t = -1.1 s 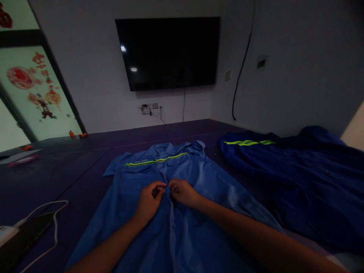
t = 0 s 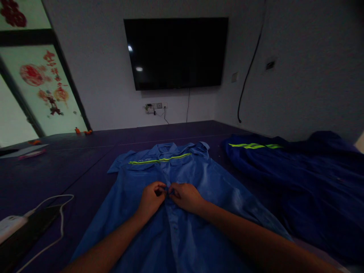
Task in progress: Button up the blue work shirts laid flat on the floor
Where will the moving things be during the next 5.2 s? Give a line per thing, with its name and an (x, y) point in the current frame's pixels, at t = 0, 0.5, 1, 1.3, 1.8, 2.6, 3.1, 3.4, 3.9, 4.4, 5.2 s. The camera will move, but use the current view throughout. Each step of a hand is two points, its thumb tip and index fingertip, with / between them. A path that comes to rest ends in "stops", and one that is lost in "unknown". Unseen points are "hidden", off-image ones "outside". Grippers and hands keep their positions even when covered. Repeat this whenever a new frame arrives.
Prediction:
left hand: (165, 192)/(167, 187) (165, 194)/(166, 189) (164, 195)/(166, 193) (164, 194)/(165, 194) (164, 195)/(166, 195) (165, 195)/(166, 191) (165, 196)/(166, 192) (166, 195)/(166, 193) (167, 196)/(167, 194) (168, 196)/(168, 195) (168, 199)/(171, 202)
right hand: (172, 197)/(169, 194) (174, 197)/(171, 196) (173, 198)/(172, 198) (176, 199)/(173, 200) (177, 199)/(174, 202) (176, 198)/(174, 201) (176, 200)/(174, 204) (175, 199)/(172, 202) (174, 197)/(170, 199) (176, 197)/(168, 194) (176, 197)/(169, 195)

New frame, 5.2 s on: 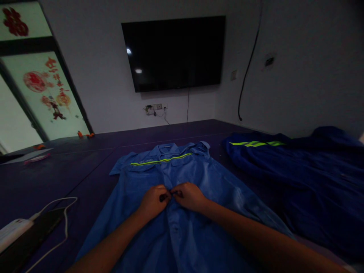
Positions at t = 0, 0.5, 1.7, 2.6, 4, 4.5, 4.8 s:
left hand: (169, 200)/(172, 202) (171, 201)/(171, 206) (172, 201)/(164, 206) (169, 229)/(169, 228) (174, 230)/(176, 228) (176, 245)/(170, 237) (174, 233)/(172, 230)
right hand: (177, 197)/(170, 195) (176, 196)/(169, 195) (175, 198)/(171, 195) (178, 215)/(172, 212) (185, 229)/(188, 232) (185, 226)/(184, 226) (181, 220)/(183, 221)

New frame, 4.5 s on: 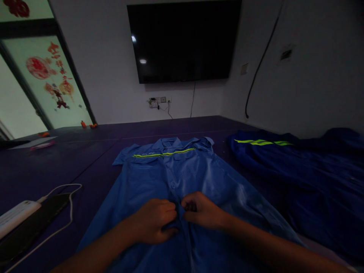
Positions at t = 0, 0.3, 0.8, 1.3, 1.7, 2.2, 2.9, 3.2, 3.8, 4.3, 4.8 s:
left hand: (177, 235)/(172, 227) (175, 223)/(174, 221) (174, 215)/(174, 214) (173, 217)/(173, 218) (173, 216)/(173, 218) (172, 214)/(173, 216) (170, 215)/(171, 219) (171, 214)/(171, 219) (174, 222)/(175, 212) (171, 221)/(176, 219) (170, 222)/(174, 221)
right hand: (187, 218)/(186, 217) (183, 212)/(185, 213) (180, 210)/(187, 212) (182, 214)/(187, 215) (180, 214)/(185, 217) (183, 214)/(182, 216) (181, 215)/(179, 217) (182, 215)/(179, 217) (183, 215)/(179, 217) (181, 217)/(179, 218) (180, 218)/(179, 219)

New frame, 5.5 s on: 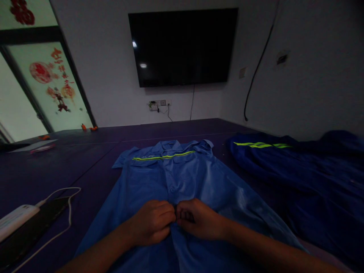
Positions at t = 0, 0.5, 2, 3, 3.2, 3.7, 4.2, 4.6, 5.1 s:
left hand: (169, 226)/(172, 226) (171, 226)/(173, 226) (171, 223)/(173, 224) (170, 219)/(171, 220) (168, 220)/(171, 220) (172, 221)/(175, 217) (171, 220)/(172, 218) (170, 219)/(172, 219) (172, 224)/(172, 227)
right hand: (181, 225)/(179, 224) (185, 232)/(180, 224) (178, 219)/(179, 213) (178, 229)/(177, 216) (176, 220)/(177, 216) (180, 223)/(178, 217) (178, 222)/(177, 214) (175, 213)/(178, 215) (176, 214)/(179, 219)

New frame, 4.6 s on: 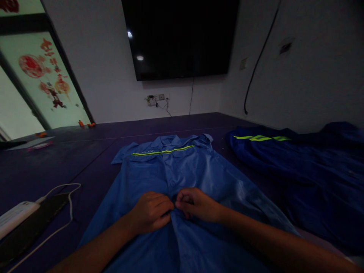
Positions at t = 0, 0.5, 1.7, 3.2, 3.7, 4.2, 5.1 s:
light blue work shirt with a reflective stripe: (175, 199) (175, 199) (175, 199) (179, 195) (180, 193) (179, 194) (178, 196)
left hand: (170, 212)/(172, 212) (172, 217)/(172, 220) (174, 222)/(170, 226) unknown
right hand: (175, 206)/(178, 208) (176, 207)/(179, 212) (175, 209)/(180, 213) (195, 253)/(203, 253) (183, 185)/(192, 193) (193, 213)/(188, 203) (189, 218)/(191, 211)

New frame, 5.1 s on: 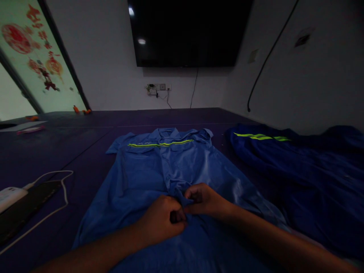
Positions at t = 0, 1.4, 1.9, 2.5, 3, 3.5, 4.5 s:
left hand: (184, 227)/(183, 227) (176, 206)/(177, 211) (176, 205)/(177, 208) (179, 215)/(178, 211) (180, 207)/(178, 211) (180, 204)/(177, 210) (175, 202)/(175, 207)
right hand: (184, 213)/(186, 206) (185, 203)/(187, 202) (183, 214)/(185, 204) (180, 210)/(184, 204) (183, 207)/(184, 201) (184, 202)/(186, 202) (186, 193)/(189, 205)

